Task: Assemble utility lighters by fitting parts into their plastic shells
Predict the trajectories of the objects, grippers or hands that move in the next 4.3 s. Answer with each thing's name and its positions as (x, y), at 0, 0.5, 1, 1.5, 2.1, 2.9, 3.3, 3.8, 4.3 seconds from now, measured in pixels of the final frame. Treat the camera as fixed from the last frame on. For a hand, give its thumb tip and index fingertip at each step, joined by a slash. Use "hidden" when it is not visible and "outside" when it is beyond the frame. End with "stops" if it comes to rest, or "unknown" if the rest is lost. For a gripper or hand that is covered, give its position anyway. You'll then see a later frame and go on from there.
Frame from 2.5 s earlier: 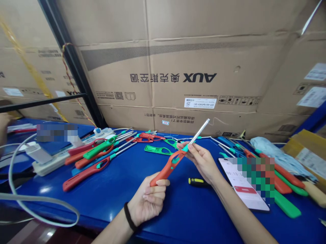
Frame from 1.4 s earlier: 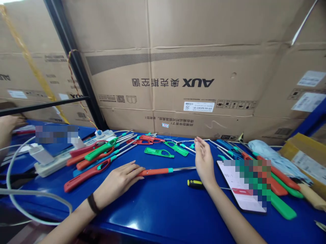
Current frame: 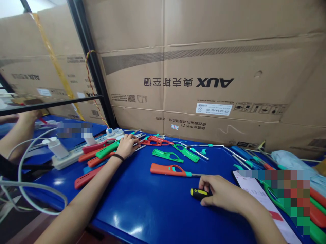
orange utility lighter: (176, 171) (176, 171) (176, 171) (173, 169) (180, 175) (175, 180) (175, 180) (178, 180) (183, 182)
black and yellow screwdriver: (203, 195) (195, 178) (188, 169) (189, 175) (197, 174) (191, 181) (191, 180) (192, 178) (170, 146)
left hand: (141, 145)/(140, 146) (147, 140)/(146, 139) (160, 164)/(161, 163) (160, 166)/(160, 166) (160, 160)/(160, 160) (157, 168)/(158, 169) (160, 167)/(161, 168) (159, 173)/(162, 167) (164, 182)/(166, 171)
right hand: (205, 203)/(202, 193) (191, 184)/(191, 177) (182, 174)/(180, 165) (185, 175)/(180, 171) (193, 174)/(188, 173) (183, 181)/(178, 178) (184, 181)/(179, 178) (185, 178)/(181, 175) (185, 126)/(176, 144)

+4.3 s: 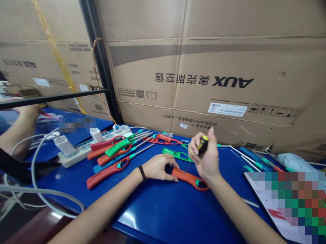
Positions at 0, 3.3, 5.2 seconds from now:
black and yellow screwdriver: (200, 150) (174, 154) (176, 156)
right hand: (212, 128)/(199, 146) (170, 143)/(172, 144) (176, 141)/(172, 146)

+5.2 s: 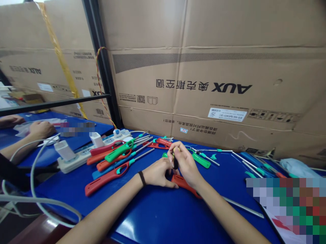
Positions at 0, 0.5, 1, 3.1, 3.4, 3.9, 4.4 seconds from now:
orange utility lighter: hidden (192, 189) (194, 191) (195, 189) (196, 192) (197, 196) (126, 165)
black and yellow screwdriver: (176, 162) (179, 159) (179, 159) (180, 166) (197, 161) (270, 168) (218, 180)
right hand: (176, 146)/(172, 152) (180, 145)/(177, 149) (175, 148)/(181, 150) (171, 145)/(179, 156) (197, 148)/(213, 157) (266, 162)/(269, 158) (206, 176)/(206, 177)

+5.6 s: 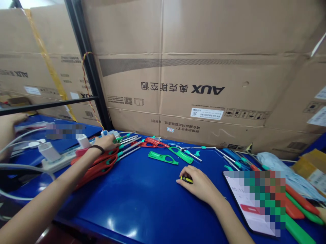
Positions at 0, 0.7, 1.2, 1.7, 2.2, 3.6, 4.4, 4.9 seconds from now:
black and yellow screwdriver: (190, 180) (200, 188) stops
green utility lighter: hidden (134, 158) (131, 165) (119, 155) (114, 142) (110, 145) stops
red lighter shell half: (148, 144) (148, 144) (148, 144) (148, 144) (148, 144) (150, 145) (164, 184) (161, 187)
red lighter shell half: (155, 142) (155, 142) (155, 142) (155, 142) (155, 142) (152, 142) (161, 176) (164, 161)
right hand: (179, 179)/(182, 179) (149, 137)/(146, 140) (138, 148)/(136, 152) (157, 148)/(151, 149) (171, 165)/(168, 166) (163, 179)/(161, 182) (180, 165)/(176, 168) (173, 176)/(169, 168)

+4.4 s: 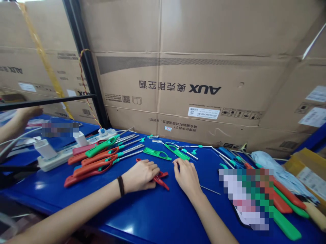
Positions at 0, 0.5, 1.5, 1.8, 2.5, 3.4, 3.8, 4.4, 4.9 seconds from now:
red lighter shell half: (160, 182) (156, 184) (155, 187) (155, 188) (158, 188) stops
red lighter shell half: (158, 174) (160, 159) (156, 168) (154, 169) (161, 169) stops
metal nozzle tube with wires: (190, 154) (190, 154) (190, 154) (190, 154) (190, 154) (184, 145) (180, 158) (177, 164) (178, 166)
left hand: (157, 180)/(155, 177) (158, 162)/(163, 156) (156, 172)/(159, 165) (151, 160)/(155, 160) (160, 161)/(162, 162) (174, 135)/(172, 135) (171, 153)/(172, 154) (163, 159)/(163, 166) (161, 161)/(154, 168)
right hand: (176, 163)/(173, 166) (169, 173)/(165, 166) (168, 194)/(168, 189) (166, 196)/(168, 193) (175, 170)/(173, 170) (181, 163)/(178, 163) (183, 161)/(182, 154) (177, 166)/(172, 161) (178, 166)/(174, 163)

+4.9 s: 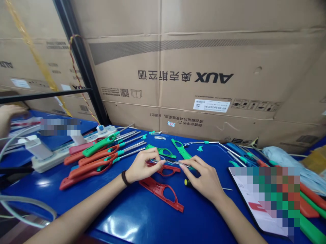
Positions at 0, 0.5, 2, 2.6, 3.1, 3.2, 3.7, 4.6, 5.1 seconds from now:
metal nozzle tube with wires: (184, 165) (185, 165) (188, 173) (191, 171) (191, 172) (191, 173) (186, 172) (183, 170) (187, 172)
left hand: (165, 160)/(158, 167) (165, 161)/(160, 160) (171, 173)/(172, 169) (171, 170)/(171, 170) (170, 167)/(169, 170) (171, 168)/(169, 171) (170, 170)/(171, 170) (171, 173)/(174, 172) (170, 171)/(173, 172)
right hand: (184, 166)/(179, 162) (184, 166)/(179, 163) (179, 172)/(175, 170) (179, 172)/(175, 169) (179, 172)/(175, 169) (178, 173)/(174, 170) (179, 173)/(173, 169) (179, 172)/(175, 168) (181, 172)/(177, 171)

